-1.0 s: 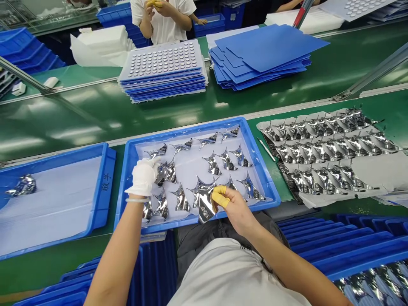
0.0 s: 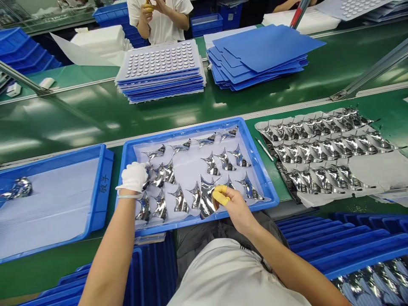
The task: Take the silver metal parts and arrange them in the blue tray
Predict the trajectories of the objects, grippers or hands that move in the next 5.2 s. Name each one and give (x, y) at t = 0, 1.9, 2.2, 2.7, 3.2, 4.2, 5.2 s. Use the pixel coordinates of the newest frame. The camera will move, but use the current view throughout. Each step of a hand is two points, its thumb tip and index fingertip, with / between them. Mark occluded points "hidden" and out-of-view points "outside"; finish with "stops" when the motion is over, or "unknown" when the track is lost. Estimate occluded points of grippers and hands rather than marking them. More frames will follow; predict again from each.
silver metal part: (208, 197) (201, 206) (192, 207) (194, 217) (195, 219) (198, 223) (189, 224)
left hand: (150, 170)/(145, 166) (176, 178)/(179, 170) (190, 204)/(189, 187) (183, 200)/(186, 189) unknown
right hand: (212, 193)/(216, 202) (207, 203)/(208, 210) (200, 222)/(194, 226) (199, 221)/(202, 231) (200, 213)/(201, 219) (199, 207)/(203, 220) (193, 221)/(201, 227)

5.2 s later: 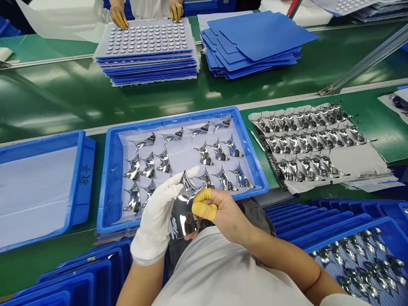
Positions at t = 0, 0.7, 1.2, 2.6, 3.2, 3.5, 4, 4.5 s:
silver metal part: (184, 210) (184, 214) (184, 206) (186, 201) (175, 160) (177, 160) stops
silver metal part: (204, 154) (204, 154) (204, 154) (204, 154) (204, 154) (204, 154) (204, 154) (188, 183)
left hand: (184, 183)/(194, 168) (186, 184)/(201, 174) unknown
right hand: (189, 206)/(196, 212) (184, 216)/(193, 215) (193, 204)/(197, 209) (193, 194)/(197, 200) (205, 183)/(200, 185) (205, 179)/(200, 180) (203, 149)/(198, 151) (198, 187)/(189, 180)

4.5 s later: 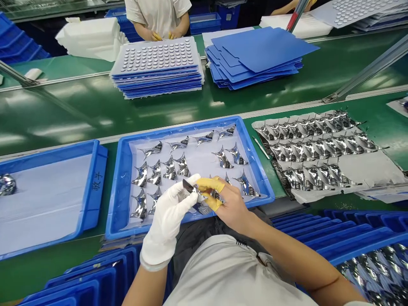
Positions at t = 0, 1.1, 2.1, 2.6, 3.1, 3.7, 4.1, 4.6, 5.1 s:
silver metal part: (194, 192) (190, 205) (302, 176) (340, 177) (338, 176) (348, 174) stops
silver metal part: (222, 158) (222, 158) (222, 158) (222, 158) (222, 158) (219, 157) (167, 181) (166, 206) (216, 205)
left hand: (197, 193)/(195, 177) (175, 192)/(185, 181) unknown
right hand: (203, 195)/(195, 188) (201, 221)/(194, 221) (309, 174)/(303, 173) (350, 172)/(359, 171) (347, 162)/(349, 162) (215, 153)/(213, 156) (164, 175)/(152, 168) (167, 215)/(160, 218) (223, 208)/(227, 211)

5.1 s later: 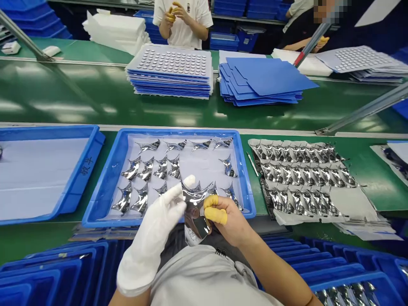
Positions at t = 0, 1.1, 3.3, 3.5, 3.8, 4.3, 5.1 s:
silver metal part: (197, 209) (204, 208) (188, 208) (188, 203) (189, 199) (188, 201) (182, 166)
left hand: (183, 204)/(184, 181) (199, 178)/(197, 179) (190, 189)/(193, 177) unknown
right hand: (202, 212)/(206, 217) (209, 199)/(210, 208) (195, 206)/(200, 211) (196, 206)/(198, 212) (198, 206)/(195, 213) (196, 204)/(193, 210) (221, 171)/(216, 167)

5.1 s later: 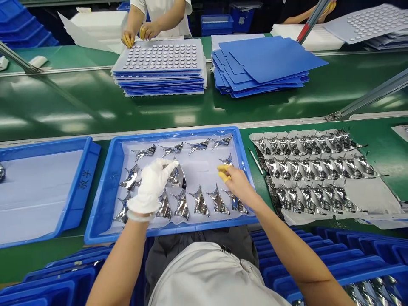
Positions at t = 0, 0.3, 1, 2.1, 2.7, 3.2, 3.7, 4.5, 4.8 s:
silver metal part: (178, 174) (187, 174) (187, 171) stops
silver metal part: (228, 162) (227, 162) (195, 193) (186, 227) (188, 224) (192, 233) (192, 230) (185, 232) (186, 235)
left hand: (179, 163)/(174, 168) (194, 161)/(186, 168) (195, 190)/(198, 178) unknown
right hand: (220, 174)/(216, 170) (227, 163)/(224, 162) (205, 197)/(196, 189) (196, 221)/(200, 227) (195, 219)/(202, 226) (196, 211)/(201, 222) (196, 209)/(197, 218) (190, 221)/(197, 227) (190, 225)/(197, 230)

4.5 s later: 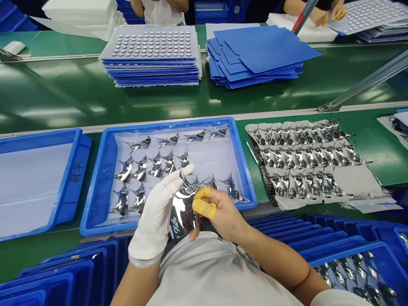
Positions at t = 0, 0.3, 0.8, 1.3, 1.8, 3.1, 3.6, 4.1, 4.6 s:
silver metal part: (183, 209) (183, 211) (182, 217) (185, 204) (180, 204) (199, 161) stops
silver metal part: (196, 136) (196, 136) (196, 136) (196, 136) (196, 136) (190, 135) (168, 188) (166, 208) (175, 200)
right hand: (188, 202)/(195, 209) (188, 204)/(195, 211) (185, 211)/(193, 215) (190, 207)/(194, 214) (186, 215)/(189, 218) (183, 137)/(186, 135) (174, 183)/(183, 193) (178, 211)/(181, 215) (183, 203)/(190, 208)

